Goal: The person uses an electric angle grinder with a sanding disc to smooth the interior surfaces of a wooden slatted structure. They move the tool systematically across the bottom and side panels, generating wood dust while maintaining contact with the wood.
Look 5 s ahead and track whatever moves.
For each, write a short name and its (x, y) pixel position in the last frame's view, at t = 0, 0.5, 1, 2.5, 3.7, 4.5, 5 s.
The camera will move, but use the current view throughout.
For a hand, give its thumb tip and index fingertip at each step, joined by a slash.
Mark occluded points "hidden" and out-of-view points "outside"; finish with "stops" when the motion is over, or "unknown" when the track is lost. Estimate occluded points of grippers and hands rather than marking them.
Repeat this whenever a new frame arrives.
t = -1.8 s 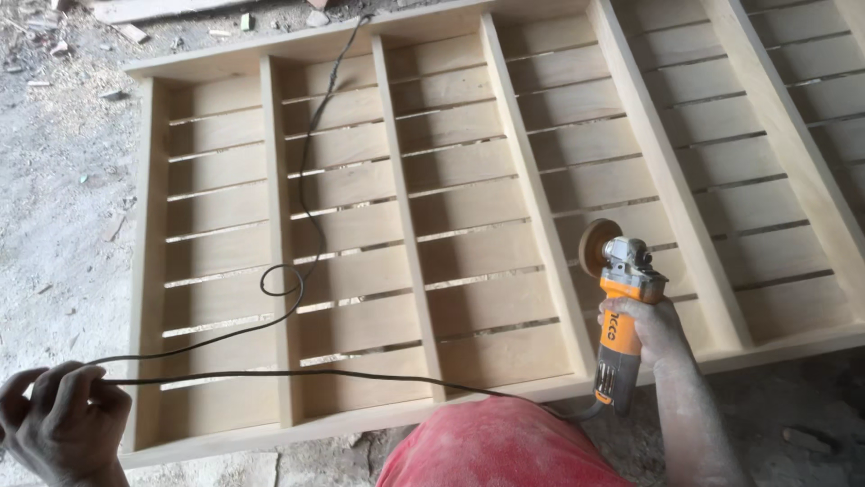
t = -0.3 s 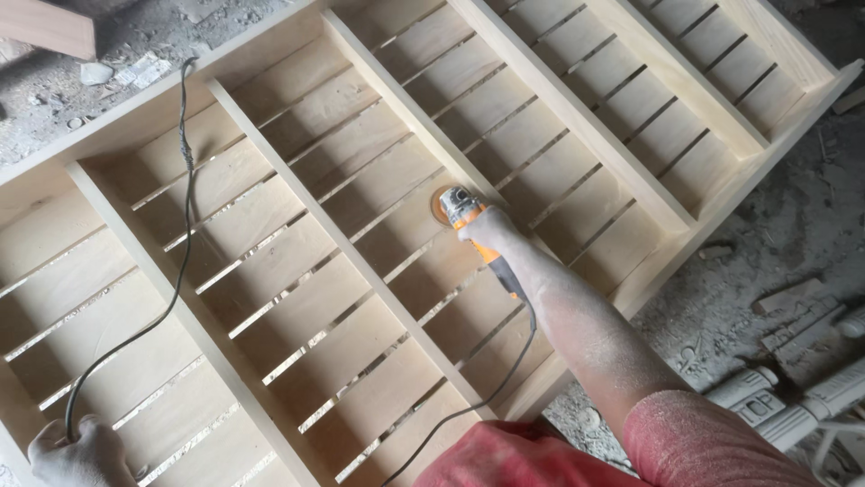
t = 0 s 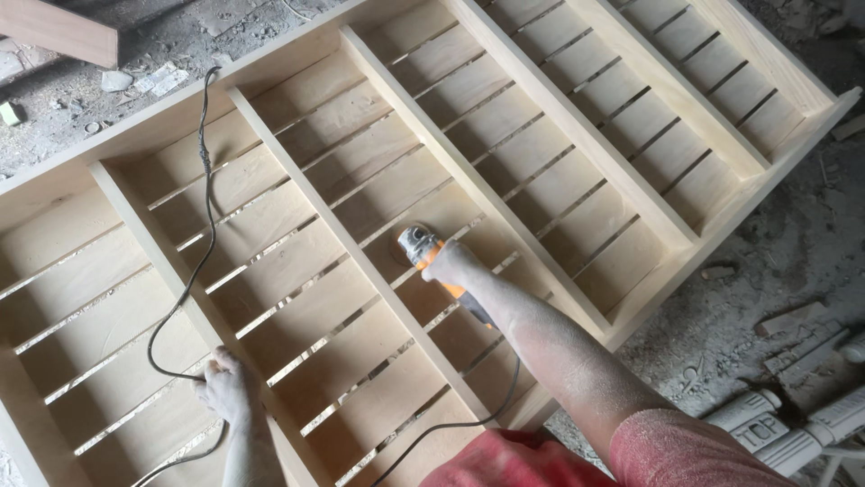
orange and gray angle grinder: (445, 271) (488, 250) (457, 219) (430, 232) (461, 204) (457, 216) (447, 224)
left hand: (217, 348)/(208, 361) (223, 348)/(218, 359) stops
right hand: (430, 282)/(444, 265) (468, 250)/(477, 240) (436, 215)/(442, 208) (408, 232)/(413, 224) (442, 200)/(448, 194) (437, 217)/(440, 211) (430, 226)/(436, 219)

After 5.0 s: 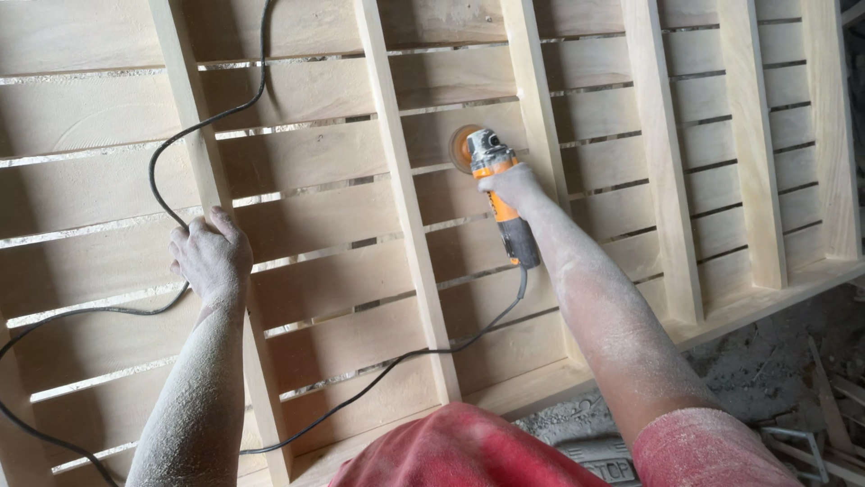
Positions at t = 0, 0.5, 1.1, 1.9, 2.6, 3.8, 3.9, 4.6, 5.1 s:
orange and gray angle grinder: (503, 195) (522, 133) (489, 143) (510, 148) (508, 132) (508, 136) (516, 136) (495, 173) (439, 164)
right hand: (485, 188)/(494, 184) (502, 122)/(505, 118) (469, 136)/(474, 131) (491, 143)/(494, 136) (488, 123)/(490, 117) (490, 129)/(494, 124) (498, 126)/(500, 120) (476, 169)/(479, 163) (417, 148)/(424, 143)

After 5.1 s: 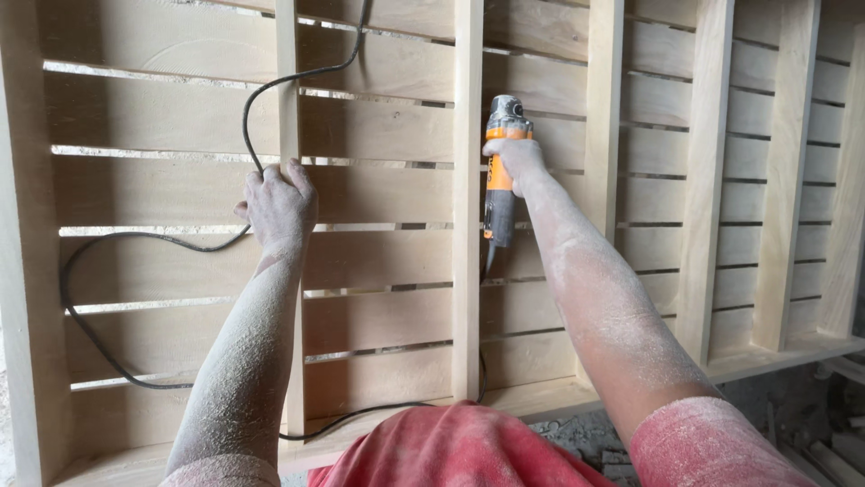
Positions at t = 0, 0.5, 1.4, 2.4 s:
orange and gray angle grinder: (501, 168) (510, 200) (573, 145) (569, 143)
right hand: (485, 149)/(490, 145) (490, 186)/(497, 181) (561, 125)/(565, 121) (554, 128)/(558, 123)

